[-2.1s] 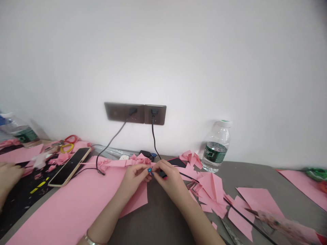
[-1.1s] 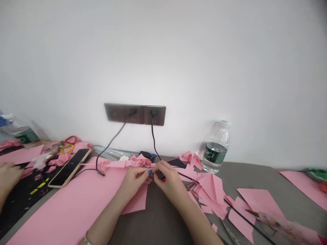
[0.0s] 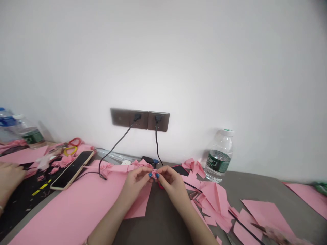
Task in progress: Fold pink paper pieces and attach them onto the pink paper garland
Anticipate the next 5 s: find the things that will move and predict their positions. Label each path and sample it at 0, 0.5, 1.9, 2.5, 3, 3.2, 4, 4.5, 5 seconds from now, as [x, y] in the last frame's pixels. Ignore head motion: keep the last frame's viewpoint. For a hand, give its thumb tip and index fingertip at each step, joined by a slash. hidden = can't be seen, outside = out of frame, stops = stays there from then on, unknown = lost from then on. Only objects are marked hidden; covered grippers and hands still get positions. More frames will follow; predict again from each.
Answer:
left hand: [154, 173]/[154, 173] [152, 172]/[151, 169] [156, 174]/[155, 178] [153, 172]/[151, 177] [151, 170]/[149, 174] [152, 172]/[151, 175] [155, 173]/[152, 177] [156, 176]/[152, 180] [154, 173]/[151, 180]
right hand: [156, 173]/[157, 175] [158, 171]/[158, 174] [156, 173]/[158, 178] [157, 172]/[158, 172] [155, 174]/[156, 168] [154, 173]/[155, 171] [159, 171]/[156, 172] [159, 172]/[157, 174] [156, 173]/[155, 175]

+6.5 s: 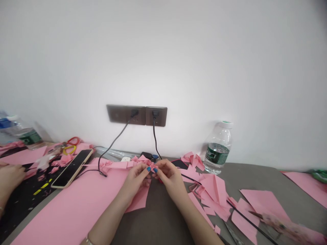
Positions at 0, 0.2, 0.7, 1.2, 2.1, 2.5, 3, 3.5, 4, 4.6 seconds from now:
right hand: [155, 168]/[155, 168] [154, 168]/[155, 169] [155, 167]/[155, 168] [154, 169]/[156, 160] [158, 166]/[158, 165] [159, 166]/[158, 164] [158, 167]/[158, 166] stops

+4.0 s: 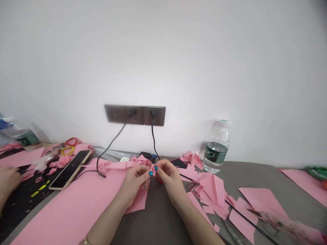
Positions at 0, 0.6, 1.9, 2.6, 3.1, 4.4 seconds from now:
small pink paper flower: [153, 169] [153, 170] [154, 178] [154, 178] hidden hidden
pink paper square: [138, 199] [138, 199] [138, 199] [135, 201] [141, 173] [149, 172]
left hand: [153, 170]/[152, 175] [152, 169]/[150, 174] [151, 173]/[148, 170] [141, 193]/[146, 181] [137, 162]/[137, 162] [146, 165]/[145, 166]
right hand: [155, 166]/[156, 168] [155, 166]/[157, 167] [164, 160]/[163, 161] [166, 160]/[164, 162] [149, 171]/[150, 176] [166, 165]/[159, 162]

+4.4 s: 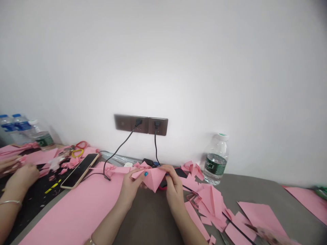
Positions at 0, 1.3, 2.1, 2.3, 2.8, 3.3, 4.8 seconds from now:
pink paper square: [151, 178] [149, 170] [144, 171] [148, 173] [151, 176] stops
left hand: [148, 171]/[148, 172] [150, 184]/[153, 176] [143, 170]/[145, 167] [147, 172]/[151, 171] [152, 175]/[153, 167] [152, 174]/[151, 165] [152, 174]/[152, 175]
right hand: [167, 173]/[161, 169] [152, 180]/[151, 182] [151, 183]/[145, 183] [156, 177]/[154, 177] [162, 172]/[162, 176] [160, 171]/[159, 175] [160, 170]/[160, 178]

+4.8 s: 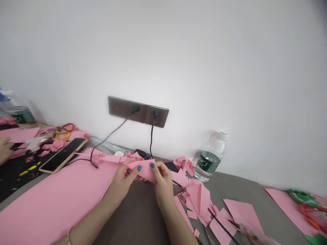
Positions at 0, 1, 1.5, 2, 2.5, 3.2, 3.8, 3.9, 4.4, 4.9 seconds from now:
pink paper square: [145, 169] [141, 171] [134, 175] [135, 171] [135, 171] [136, 172] [137, 172] [139, 172] [145, 169] [147, 170]
left hand: [143, 166]/[143, 167] [126, 158]/[134, 154] [123, 154]/[128, 151] [138, 167]/[137, 167] [138, 168]/[136, 168] [139, 164]/[138, 161] [140, 166]/[140, 170] [142, 167]/[140, 174] [149, 175]/[150, 181] [152, 193]/[153, 194]
right hand: [153, 163]/[152, 170] [152, 164]/[152, 171] [143, 169]/[147, 179] [147, 167]/[147, 173] [148, 166]/[148, 171] [149, 166]/[149, 172] [150, 165]/[151, 173] [150, 165]/[151, 173] [157, 162]/[158, 170] [158, 163]/[159, 169]

